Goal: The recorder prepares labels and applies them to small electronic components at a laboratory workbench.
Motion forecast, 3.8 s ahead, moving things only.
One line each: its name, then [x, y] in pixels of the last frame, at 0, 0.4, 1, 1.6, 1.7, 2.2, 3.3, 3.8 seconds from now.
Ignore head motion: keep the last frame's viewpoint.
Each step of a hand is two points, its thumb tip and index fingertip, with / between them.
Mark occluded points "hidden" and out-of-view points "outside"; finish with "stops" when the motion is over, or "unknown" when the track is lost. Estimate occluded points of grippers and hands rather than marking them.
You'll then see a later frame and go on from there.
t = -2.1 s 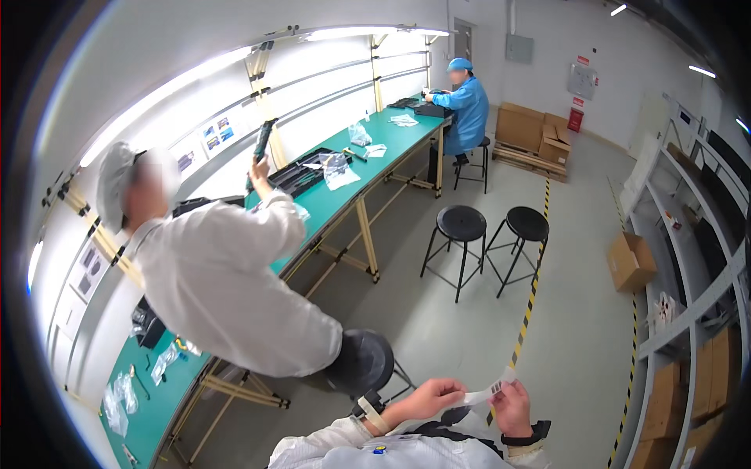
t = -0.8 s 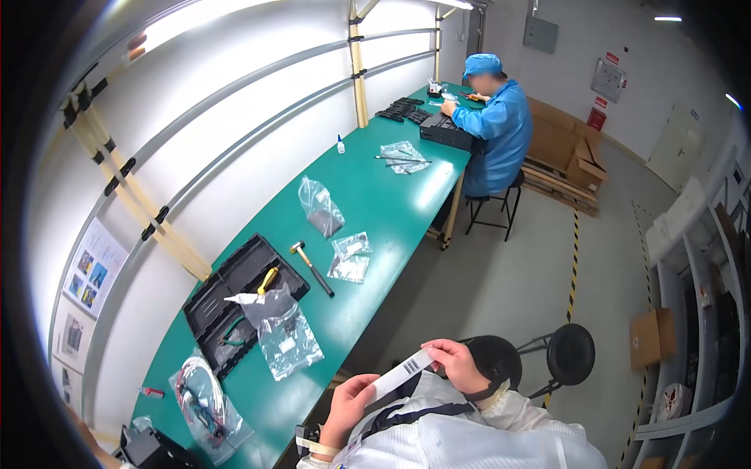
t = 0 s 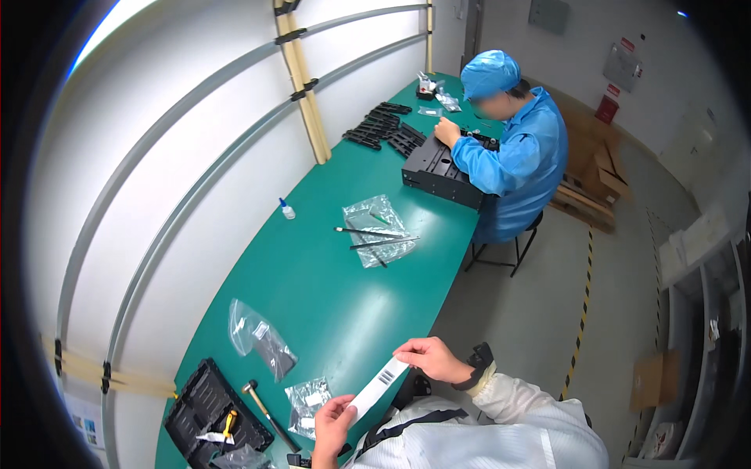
white label backing strip: [378, 386] [384, 336] [382, 305] [367, 308] [366, 316] stops
left hand: [354, 408]/[352, 398] [357, 360]/[356, 350] [368, 334]/[359, 326] [377, 333]/[372, 326] [378, 330]/[373, 324] [376, 330]/[368, 326] [376, 328]/[370, 325] [384, 325]/[382, 324]
right hand: [400, 355]/[394, 354] [409, 300]/[404, 303] [392, 261]/[386, 265] [386, 298]/[381, 297] [389, 310]/[385, 306] [395, 317]/[391, 314] [392, 306]/[387, 298] [391, 312]/[383, 306]

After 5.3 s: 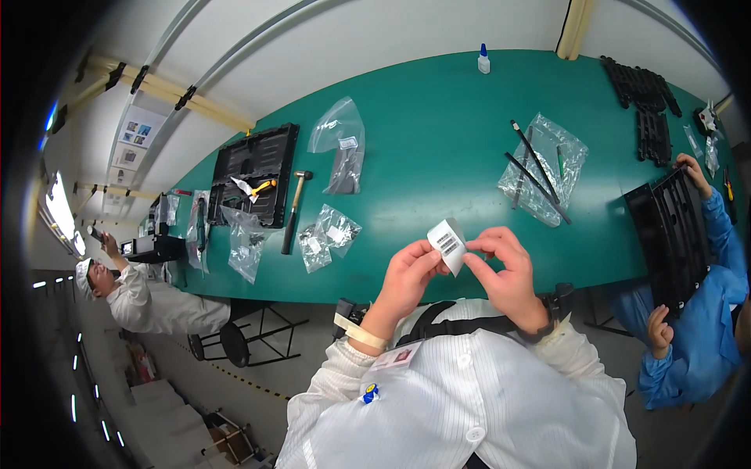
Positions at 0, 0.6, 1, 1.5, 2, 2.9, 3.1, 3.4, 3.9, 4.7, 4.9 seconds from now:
white label backing strip: [447, 243] [456, 243] [459, 243] [458, 241] [457, 235] [440, 226] [441, 227] [433, 233] [454, 251] [412, 237] [417, 236]
small barcode label: hidden hidden hidden hidden hidden hidden hidden hidden [467, 257] [418, 265] [357, 269]
left hand: [435, 252]/[446, 249] [441, 248]/[449, 242] [443, 245]/[450, 229] [442, 244]/[449, 226] [443, 243]/[448, 228] [450, 249]/[450, 244] [453, 252]/[452, 247] [451, 259]/[447, 252] [446, 260]/[441, 252] [382, 268]/[386, 263] [348, 290]/[355, 284]
right hand: [471, 258]/[474, 246] [473, 258]/[474, 240] [472, 262]/[474, 231] [470, 259]/[473, 228] [472, 254]/[478, 236] [463, 257]/[464, 249] [464, 259]/[463, 249] [461, 264]/[460, 256] [477, 257]/[469, 255] [428, 264]/[424, 262] [363, 272]/[361, 268]

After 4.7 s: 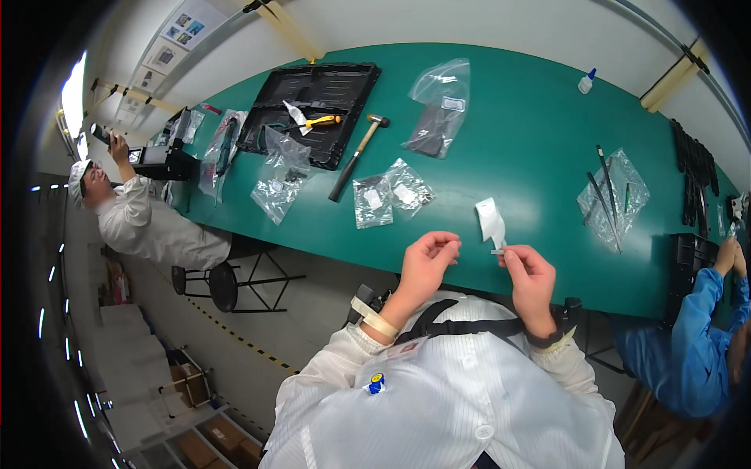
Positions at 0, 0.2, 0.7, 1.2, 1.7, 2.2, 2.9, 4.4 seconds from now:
small barcode label: [498, 252] [436, 240] [344, 236] [341, 231] [348, 230] [370, 229] [448, 233] [488, 253]
left hand: [453, 245]/[456, 241] [415, 260]/[422, 255] [342, 254]/[352, 245] [338, 240]/[344, 238] [343, 237]/[348, 235] [364, 234]/[369, 234] [400, 243]/[404, 245] [464, 234]/[462, 221]
right hand: [508, 254]/[503, 250] [443, 245]/[443, 239] [346, 251]/[342, 238] [349, 239]/[345, 228] [354, 223]/[356, 222] [378, 223]/[381, 223] [460, 235]/[457, 237] [499, 257]/[495, 253]

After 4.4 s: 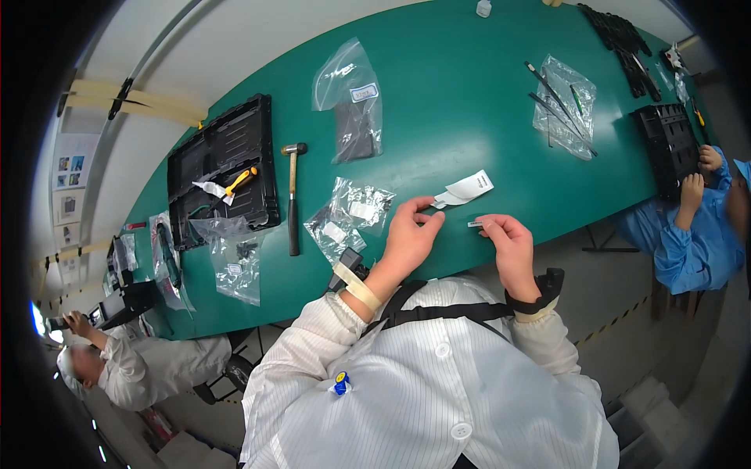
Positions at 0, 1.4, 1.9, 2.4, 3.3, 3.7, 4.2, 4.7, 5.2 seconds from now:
white label backing strip: [465, 190] [434, 210] [363, 240] [341, 263] [319, 285] [231, 338] [203, 381] [187, 395] [172, 352]
small barcode label: [475, 224] [458, 227] [403, 247] [386, 258] [324, 259] [304, 259] [210, 336] [203, 324] [197, 313]
left hand: [442, 217]/[432, 204] [438, 241]/[435, 192] [399, 266]/[379, 204] [387, 274]/[362, 216] [372, 274]/[349, 227] [296, 319]/[265, 292] [245, 356]/[222, 339] [245, 371]/[222, 351] [240, 346]/[225, 324]
right hand: [489, 222]/[482, 220] [476, 228]/[466, 225] [420, 242]/[412, 243] [401, 253]/[396, 252] [390, 239]/[389, 242] [308, 251]/[308, 253] [209, 331]/[211, 333] [201, 353]/[204, 354] [200, 311]/[199, 311]

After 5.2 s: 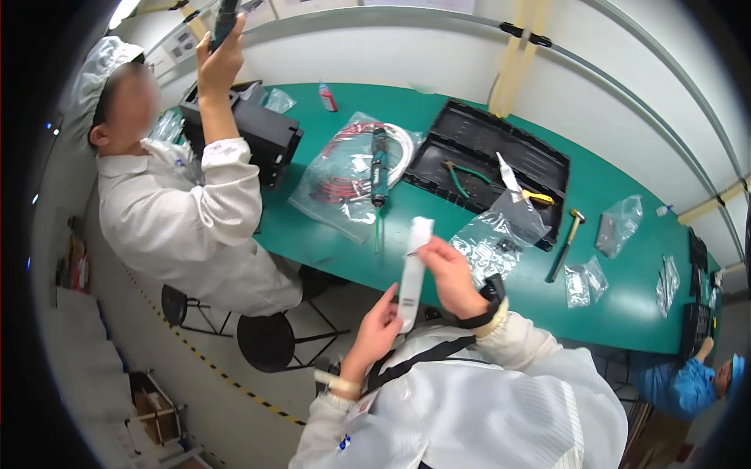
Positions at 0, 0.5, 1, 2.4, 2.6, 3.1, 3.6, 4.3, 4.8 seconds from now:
white label backing strip: [412, 273] [405, 256] [360, 289] hidden hidden hidden hidden hidden hidden
small barcode label: [411, 253] [340, 287] [280, 315] [142, 364] [137, 360] [122, 350] [111, 361] [114, 355] [116, 355]
left hand: [401, 321]/[395, 287] [410, 288]/[397, 269] [334, 404]/[328, 392] [239, 438]/[242, 438] [204, 429]/[209, 429] [186, 421]/[188, 421] [169, 403]/[171, 403] [151, 392]/[153, 394] [153, 392]/[153, 394]
right hand: [423, 254]/[417, 254] [460, 256]/[455, 259] [284, 307]/[286, 308] [140, 361]/[143, 362] [135, 357]/[137, 359] [121, 348]/[123, 349] [110, 359]/[111, 360] [113, 353]/[113, 353] [114, 354]/[114, 354]

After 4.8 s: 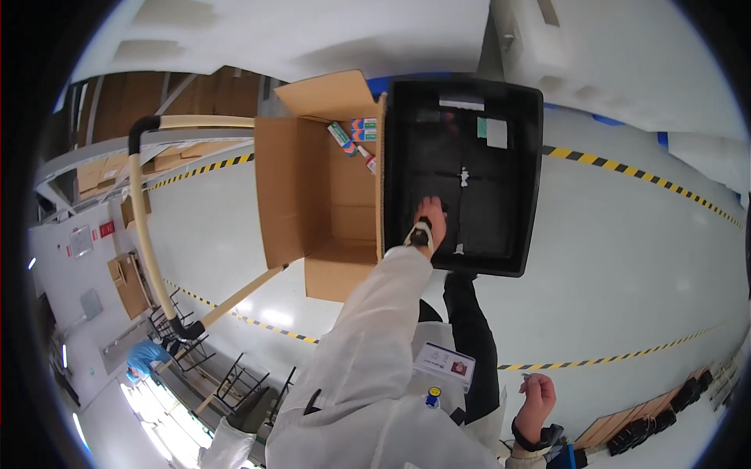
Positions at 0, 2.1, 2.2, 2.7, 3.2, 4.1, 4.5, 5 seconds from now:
small barcode label: [524, 376] [222, 447] [218, 447] [229, 458] [231, 455] [223, 458] stops
left hand: [439, 212]/[438, 204] [236, 454]/[229, 447] [234, 453]/[228, 447] [238, 455]/[236, 452] [238, 454]/[235, 451] [228, 463]/[226, 454] stops
right hand: [534, 378]/[530, 380] [218, 444]/[219, 445] [214, 444]/[216, 445] [224, 455]/[226, 456] [226, 453]/[229, 453] [218, 457]/[220, 457] stops

